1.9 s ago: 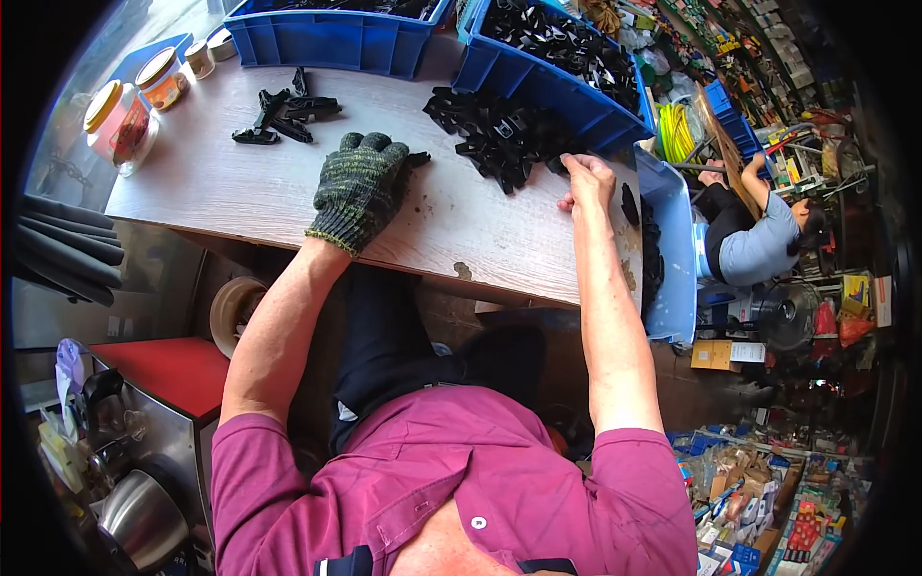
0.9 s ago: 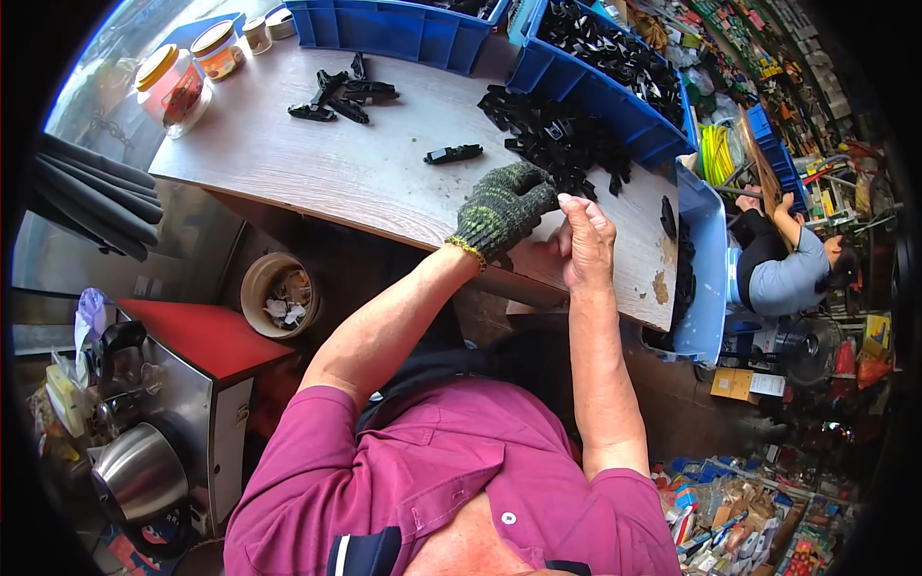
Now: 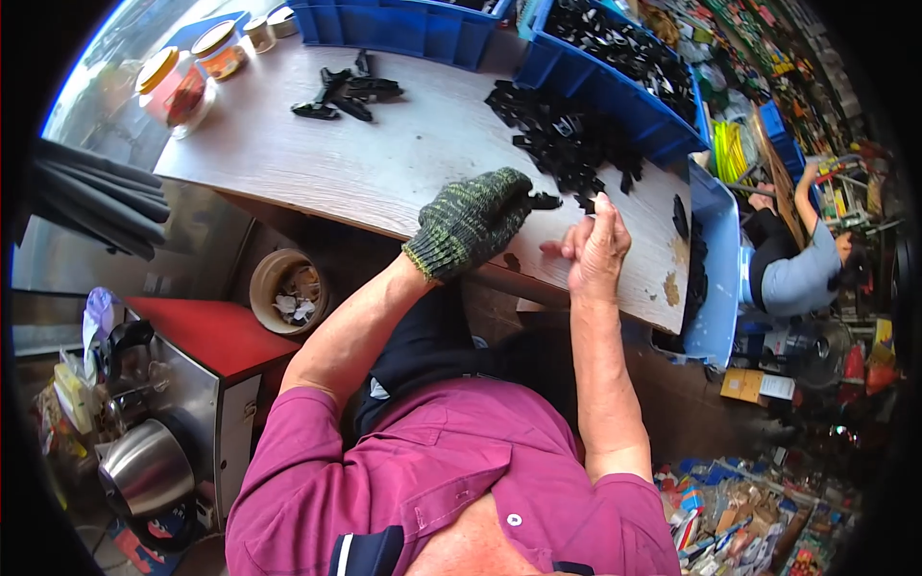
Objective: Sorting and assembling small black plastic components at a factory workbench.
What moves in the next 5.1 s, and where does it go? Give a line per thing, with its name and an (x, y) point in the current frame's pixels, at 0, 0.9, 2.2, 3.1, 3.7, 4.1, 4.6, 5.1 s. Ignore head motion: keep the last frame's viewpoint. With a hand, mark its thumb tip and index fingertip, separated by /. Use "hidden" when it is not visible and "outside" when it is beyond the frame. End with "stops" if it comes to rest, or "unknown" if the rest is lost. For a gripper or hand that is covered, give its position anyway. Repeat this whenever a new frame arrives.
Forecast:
black plastic clip body: (540, 202) (583, 227) hidden hidden hidden hidden hidden hidden
black plastic clip body: (314, 111) (314, 111) (314, 111) (439, 141) (560, 227) (570, 224) (639, 228) (686, 233)
small black plastic clip piece: (588, 203) (594, 224) hidden hidden hidden hidden hidden hidden
small black plastic clip piece: hidden hidden (614, 200) (570, 211) (582, 214) (583, 219) hidden hidden
left hand: (527, 203)/(525, 186) (562, 220)/(555, 189) (494, 207)/(487, 181) (444, 154)/(431, 132) (542, 230)/(545, 210) (551, 218)/(552, 205) (580, 227)/(573, 205) (377, 121)/(361, 104)
right hand: (604, 195)/(589, 212) (608, 213)/(597, 233) (607, 189)/(609, 197) (584, 196)/(574, 222) (603, 205)/(580, 220) (600, 210)/(582, 229) (598, 216)/(588, 231) (702, 232)/(690, 237)

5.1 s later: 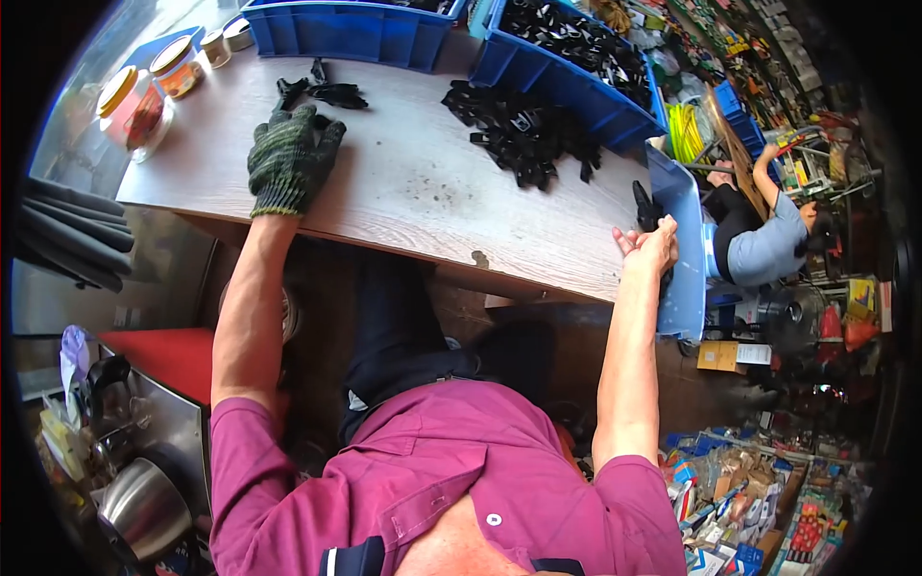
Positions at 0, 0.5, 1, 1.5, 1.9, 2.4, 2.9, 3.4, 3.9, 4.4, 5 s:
black plastic clip body: (320, 124) (379, 146) (381, 156) (381, 156) (389, 151) (525, 224) (592, 211) (640, 203) hidden hidden hidden
black plastic clip body: (343, 101) (343, 101) (343, 101) (343, 101) (343, 101) (343, 101) (343, 101) (350, 101) (394, 131) (405, 142) (418, 156)
small black plastic clip piece: hidden (588, 176) (567, 189) (530, 200) (527, 206) (538, 207) hidden hidden hidden hidden hidden
left hand: (336, 129)/(320, 113) (379, 150)/(371, 136) (488, 203)/(479, 171) (519, 217)/(516, 205) (393, 157)/(375, 145) (504, 223)/(505, 206) (529, 219)/(526, 195) (350, 106)/(355, 92) (392, 137)/(395, 118) (405, 162)/(432, 132) (410, 156)/(404, 155)
right hand: (665, 212)/(654, 219) (589, 164)/(598, 179) (570, 179)/(566, 189) (535, 192)/(526, 209) (544, 190)/(532, 215) (557, 199)/(539, 214) (552, 211)/(544, 229) (659, 206)/(644, 213) (619, 179)/(620, 187) (599, 160)/(605, 166) (606, 162)/(606, 176)

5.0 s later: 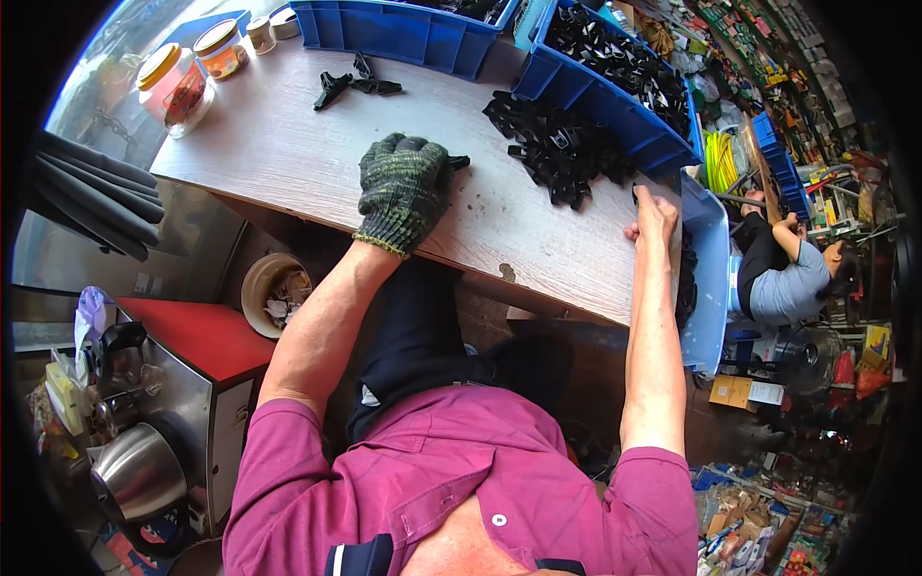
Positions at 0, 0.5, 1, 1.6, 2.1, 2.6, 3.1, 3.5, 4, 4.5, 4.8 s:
black plastic clip body: (452, 163) (472, 180) (482, 189) (466, 186) (439, 182) (542, 230) (562, 236) (571, 240) (570, 243) hidden hidden
small black plastic clip piece: (635, 193) (633, 212) (617, 221) (567, 215) (557, 227) (579, 231) (572, 231) (577, 234) (576, 236) hidden hidden
left hand: (445, 162)/(439, 160) (459, 170)/(455, 152) (489, 195)/(473, 164) (558, 245)/(551, 224) (518, 227)/(508, 192) (529, 236)/(525, 215) (547, 238)/(548, 222) (544, 246)/(549, 225) (544, 250)/(550, 232) (566, 249)/(565, 225) (571, 253)/(574, 228)
right hand: (637, 184)/(636, 198) (639, 203)/(632, 216) (627, 214)/(619, 228) (576, 214)/(567, 228) (573, 212)/(565, 234) (599, 222)/(579, 241) (593, 224)/(572, 231) (597, 228)/(580, 240) (595, 231)/(581, 247) (595, 231)/(585, 250) (596, 236)/(588, 256)

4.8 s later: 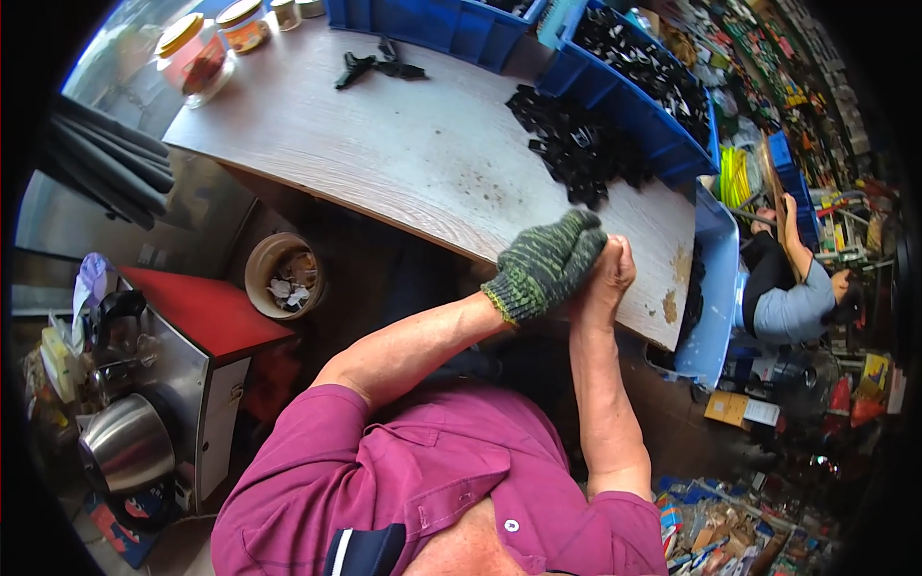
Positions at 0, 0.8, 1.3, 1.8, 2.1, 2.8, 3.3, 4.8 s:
black plastic clip body: hidden (583, 241) (680, 245) hidden hidden hidden hidden hidden
black plastic clip body: (362, 65) (358, 64) (394, 112) (484, 160) (485, 162) (478, 163) (478, 163) hidden
small black plastic clip piece: hidden hidden hidden hidden (600, 200) (589, 216) (545, 207) hidden
left hand: (584, 253)/(589, 227) (353, 72)/(342, 62) (386, 122)/(376, 120) (467, 167)/(466, 149) (468, 169)/(465, 152) (525, 208)/(537, 183) (534, 202)/(543, 186) (583, 240)/(579, 206)
right hand: (610, 237)/(601, 256) (616, 230)/(599, 256) (702, 249)/(687, 259) (612, 195)/(614, 206) (603, 194)/(607, 197) (596, 212)/(592, 215) (552, 210)/(546, 205) (603, 225)/(592, 243)

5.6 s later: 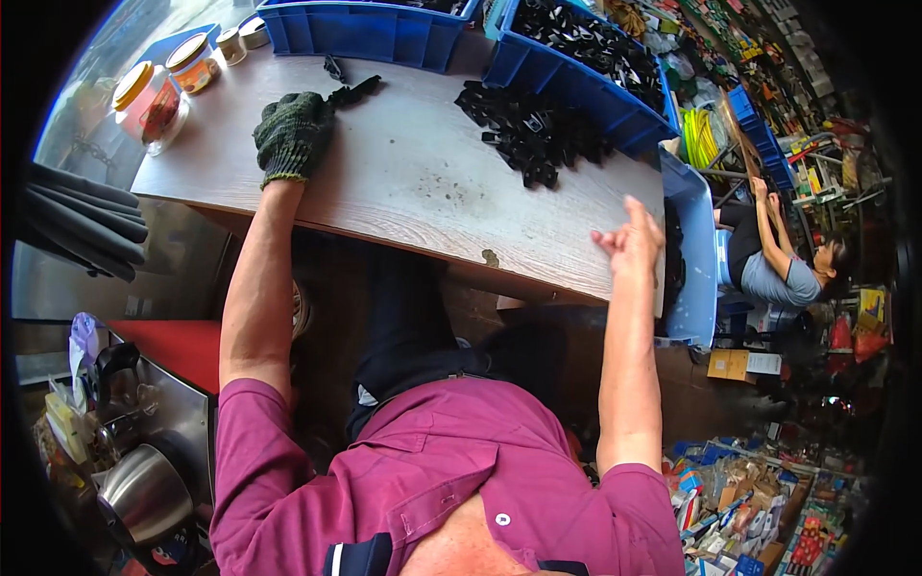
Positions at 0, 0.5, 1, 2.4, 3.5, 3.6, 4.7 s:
black plastic clip body: (381, 126) (431, 149) (421, 152) (546, 219) hidden hidden hidden
black plastic clip body: (356, 91) (356, 91) (356, 91) (356, 91) (403, 100) (410, 104) (417, 115)
small black plastic clip piece: hidden (557, 180) (536, 201) (556, 208) hidden hidden hidden
left hand: (324, 108)/(312, 109) (421, 153)/(415, 139) (523, 207)/(533, 186) (527, 222)/(529, 203) (407, 112)/(398, 101) (409, 112)/(404, 103) (528, 195)/(534, 170)
right hand: (627, 195)/(625, 204) (560, 176)/(561, 183) (538, 196)/(530, 207) (574, 196)/(556, 213) (635, 197)/(630, 205) (616, 191)/(614, 199) (544, 192)/(539, 205)

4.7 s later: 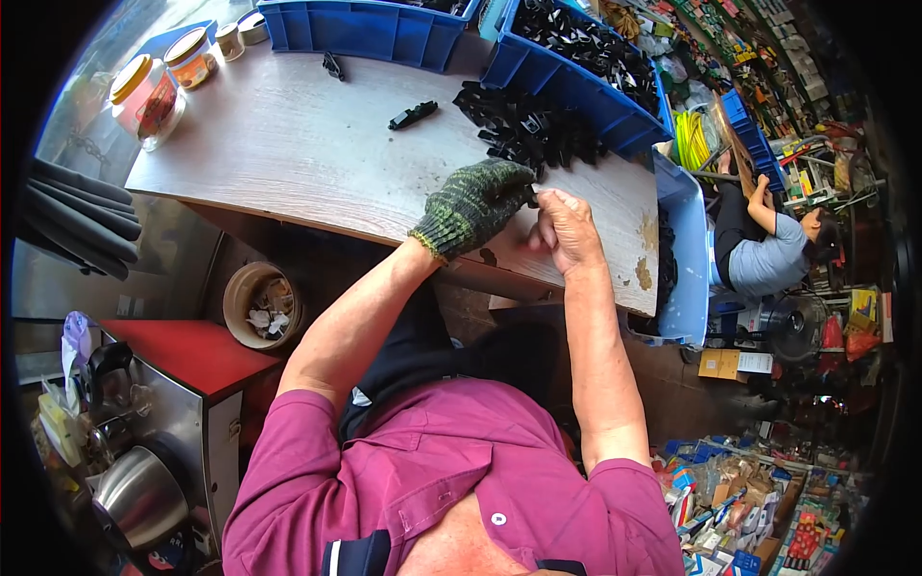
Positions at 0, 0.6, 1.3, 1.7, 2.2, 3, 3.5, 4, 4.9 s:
black plastic clip body: (413, 114) (413, 114) (487, 173) (530, 206) (533, 204) (541, 208) (547, 211) (543, 212) (566, 218)
left hand: (523, 195)/(528, 170) (517, 174)/(517, 176) (474, 179)/(471, 164) (513, 204)/(515, 188) (532, 207)/(527, 183) (540, 215)/(537, 189) (537, 214)/(538, 190) (532, 216)/(531, 194) (528, 208)/(528, 189)
right hand: (538, 192)/(533, 205) (532, 187)/(519, 192) (565, 184)/(549, 208) (563, 187)/(543, 207) (556, 189)/(539, 212) (556, 196)/(552, 219) (563, 200)/(550, 215) (557, 210)/(547, 204) (584, 211)/(578, 211)

